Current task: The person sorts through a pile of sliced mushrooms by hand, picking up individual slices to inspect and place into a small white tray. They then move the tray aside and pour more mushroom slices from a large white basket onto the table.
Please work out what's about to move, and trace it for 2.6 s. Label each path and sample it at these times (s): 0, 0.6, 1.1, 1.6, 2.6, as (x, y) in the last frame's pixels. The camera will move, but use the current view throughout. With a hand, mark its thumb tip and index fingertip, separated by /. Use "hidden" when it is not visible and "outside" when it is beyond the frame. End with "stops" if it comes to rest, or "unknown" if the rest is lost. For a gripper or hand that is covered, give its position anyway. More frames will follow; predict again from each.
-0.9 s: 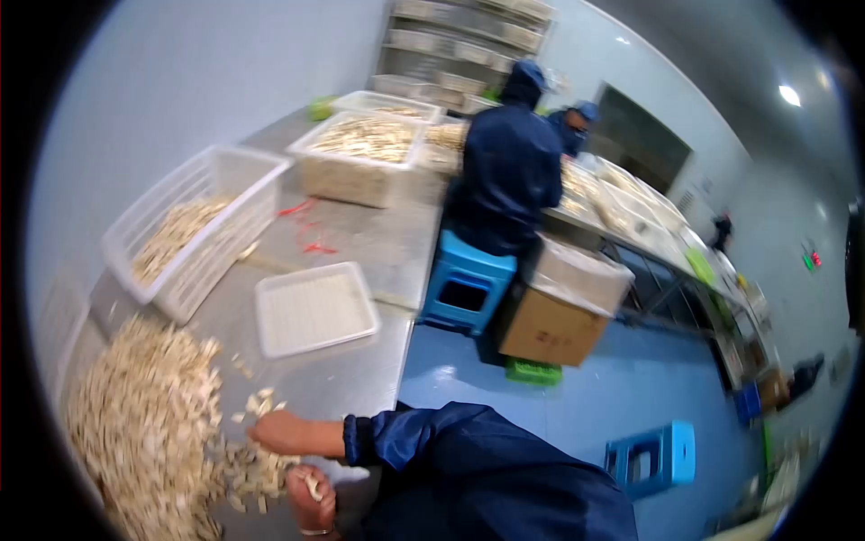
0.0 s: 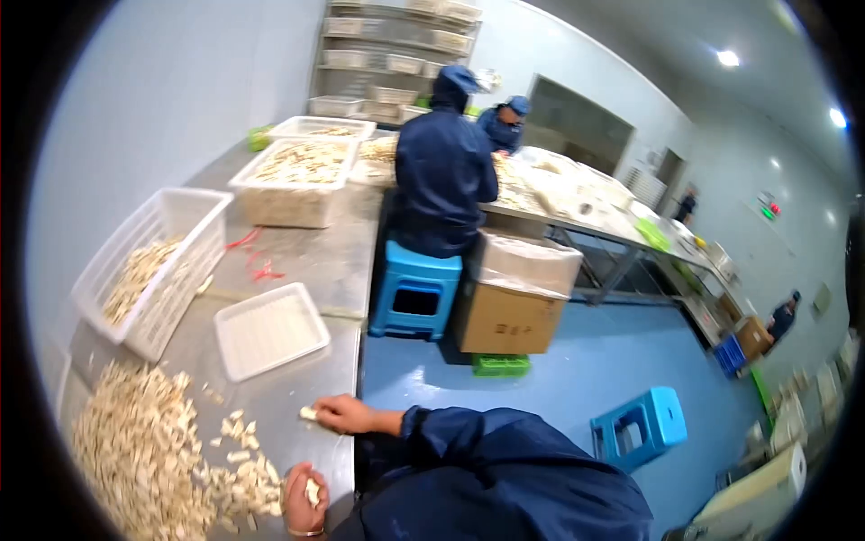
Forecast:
bunch of pale mushroom slices: (312, 492) (318, 486) (323, 468) hidden hidden
long pale mushroom slice: (308, 414) (308, 405) (297, 415) (258, 466) hidden
left hand: (305, 478)/(311, 469) (310, 466)/(317, 457) (316, 447)/(324, 440) (304, 452)/(316, 445) (288, 457)/(298, 450)
right hand: (319, 415)/(321, 419) (318, 407)/(315, 410) (303, 414)/(308, 420) (258, 458)/(264, 456) (241, 450)/(230, 445)

